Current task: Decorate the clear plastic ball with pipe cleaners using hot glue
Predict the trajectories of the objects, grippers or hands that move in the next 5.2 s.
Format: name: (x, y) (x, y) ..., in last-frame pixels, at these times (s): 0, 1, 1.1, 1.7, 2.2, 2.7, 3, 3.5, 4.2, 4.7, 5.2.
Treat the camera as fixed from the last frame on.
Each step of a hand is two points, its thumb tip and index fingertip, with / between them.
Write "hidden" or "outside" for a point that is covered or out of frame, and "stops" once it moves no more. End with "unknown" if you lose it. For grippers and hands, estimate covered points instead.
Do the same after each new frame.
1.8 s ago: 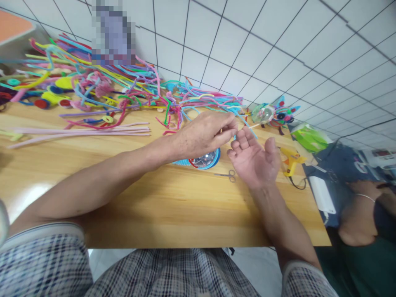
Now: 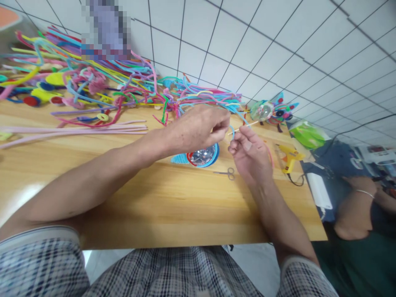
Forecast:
clear plastic ball with blue ears: (202, 155) (202, 155) (202, 155) (202, 155) (202, 155) (202, 155) (202, 155) (207, 151) (206, 153) (230, 147) (229, 145)
red pipe cleaner: (190, 158) (190, 158) (190, 158) (190, 158) (190, 158) (190, 158) (190, 158) (193, 146) (192, 146) (218, 135) (223, 146)
left hand: (218, 128)/(222, 133) (223, 141)/(223, 146) (224, 140)/(225, 145) (231, 140)/(230, 146) (229, 135)/(230, 141) (227, 129)/(214, 136) (203, 103)/(200, 102) (219, 112)/(210, 105) (173, 132)/(170, 137) (206, 163)/(199, 141) (222, 155)/(212, 131)
right hand: (241, 141)/(239, 129) (232, 141)/(240, 137) (236, 140)/(241, 135) (239, 142)/(231, 134) (241, 141)/(233, 134) (248, 132)/(249, 130) (240, 135)/(244, 128) (207, 160)/(204, 137) (202, 156)/(201, 132) (216, 156)/(219, 123) (317, 168)/(303, 162)

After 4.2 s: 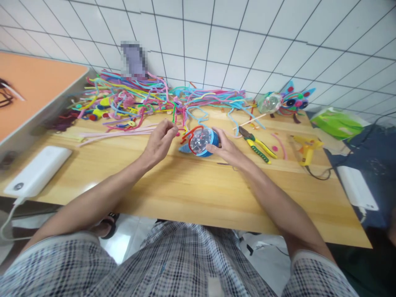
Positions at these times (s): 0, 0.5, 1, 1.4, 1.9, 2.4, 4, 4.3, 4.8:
clear plastic ball with blue ears: (202, 141) (213, 130) (208, 128) (211, 141) (212, 143) hidden (210, 144) stops
red pipe cleaner: (193, 138) (208, 123) (210, 131) (211, 143) stops
left hand: (179, 128)/(177, 133) (200, 148)/(202, 135) (215, 141)/(210, 125) (212, 155)/(215, 138) (210, 158)/(209, 135) unknown
right hand: (202, 146)/(206, 128) (210, 143)/(218, 118) (315, 148)/(304, 146) (228, 148)/(227, 146) (224, 148)/(226, 147) (222, 150)/(224, 149) (219, 156)/(211, 156) (219, 155)/(214, 152) (216, 152)/(228, 137)

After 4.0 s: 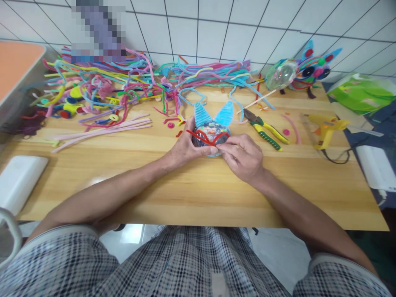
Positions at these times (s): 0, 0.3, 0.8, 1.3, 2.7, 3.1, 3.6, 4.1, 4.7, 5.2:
clear plastic ball with blue ears: (211, 137) (211, 137) (213, 138) (212, 138) (213, 139) (213, 141) (211, 138) (210, 135) (207, 131) (203, 125)
red pipe cleaner: (210, 140) (211, 140) (213, 139) (212, 139) (211, 139) (212, 141) (209, 138) (209, 136) (207, 132) (201, 121)
yellow hot glue gun: (327, 127) (327, 127) (327, 127) (327, 127) (327, 127) (327, 127) (327, 127) (327, 127) (327, 125) (263, 137)
left hand: (218, 155)/(208, 114) (218, 151)/(208, 115) (217, 148)/(208, 115) (216, 148)/(208, 119) (214, 147)/(205, 128) (215, 150)/(206, 130) (215, 148)/(205, 123) unknown
right hand: (222, 149)/(213, 150) (222, 148)/(216, 145) (219, 144)/(232, 125) (222, 144)/(232, 126) (224, 142)/(232, 126) (223, 144)/(231, 126) (243, 134)/(243, 140) (317, 129)/(323, 135) (305, 120)/(321, 131) (245, 147)/(250, 145)

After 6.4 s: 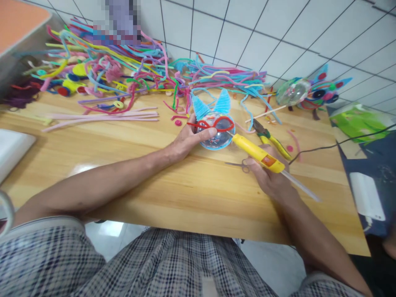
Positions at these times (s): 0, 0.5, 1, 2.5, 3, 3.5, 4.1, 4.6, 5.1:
red pipe cleaner: (214, 126) (217, 132) (217, 134) (219, 136) stops
yellow hot glue gun: (259, 154) (267, 154) (274, 153) (312, 129) (334, 139) (329, 143) stops
left hand: (215, 132)/(210, 109) (224, 140)/(211, 122) (221, 142)/(209, 111) (219, 143)/(215, 134) (219, 144)/(213, 135) (218, 144)/(212, 134) (219, 143)/(211, 136) (220, 146)/(210, 135) (220, 146)/(214, 137)
right hand: (247, 158)/(248, 162) (251, 160)/(251, 162) (256, 155)/(250, 155) (287, 135)/(283, 133) (315, 144)/(318, 139) unknown

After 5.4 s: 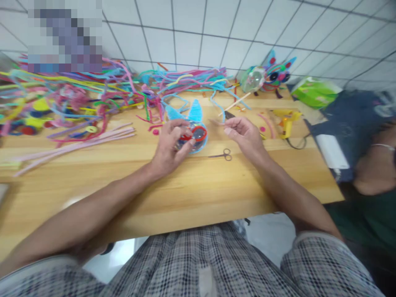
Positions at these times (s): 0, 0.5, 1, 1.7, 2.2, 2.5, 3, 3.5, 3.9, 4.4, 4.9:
red pipe cleaner: (194, 134) (192, 133) (192, 131) (190, 127) stops
yellow hot glue gun: (287, 118) (282, 112) (277, 106) (235, 140) (227, 141) stops
left hand: (194, 142)/(191, 136) (193, 140)/(189, 135) (192, 142)/(190, 134) (188, 135)/(186, 135) (189, 128)/(186, 131) (189, 129)/(187, 131) stops

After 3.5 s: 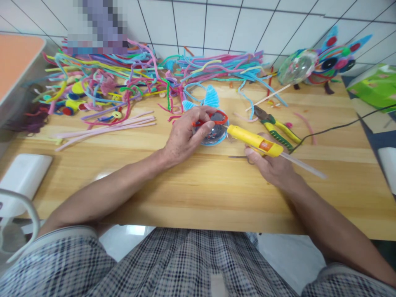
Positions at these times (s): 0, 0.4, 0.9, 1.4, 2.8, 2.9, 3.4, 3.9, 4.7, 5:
red pipe cleaner: (213, 120) (213, 120) (213, 120) (213, 120) (213, 121) (213, 121) (213, 121) (214, 121) (215, 126) (215, 129)
yellow hot glue gun: (256, 142) (257, 142) (256, 142) (256, 142) (259, 142) (259, 142) (259, 143) (267, 141) (324, 124) (341, 118)
left hand: (216, 124)/(209, 128) (214, 125)/(210, 128) (215, 124)/(209, 128) (217, 125)/(209, 130) (215, 126)/(211, 127) (215, 125)/(211, 127) (213, 125)/(211, 125) (213, 125)/(210, 126) (212, 132)/(210, 131) (214, 134)/(213, 134)
right hand: (243, 148)/(249, 153) (243, 147)/(251, 153) (244, 148)/(250, 153) (243, 148)/(250, 153) (244, 148)/(252, 152) (245, 148)/(252, 152) (244, 149)/(252, 153) (251, 147)/(257, 149) unknown

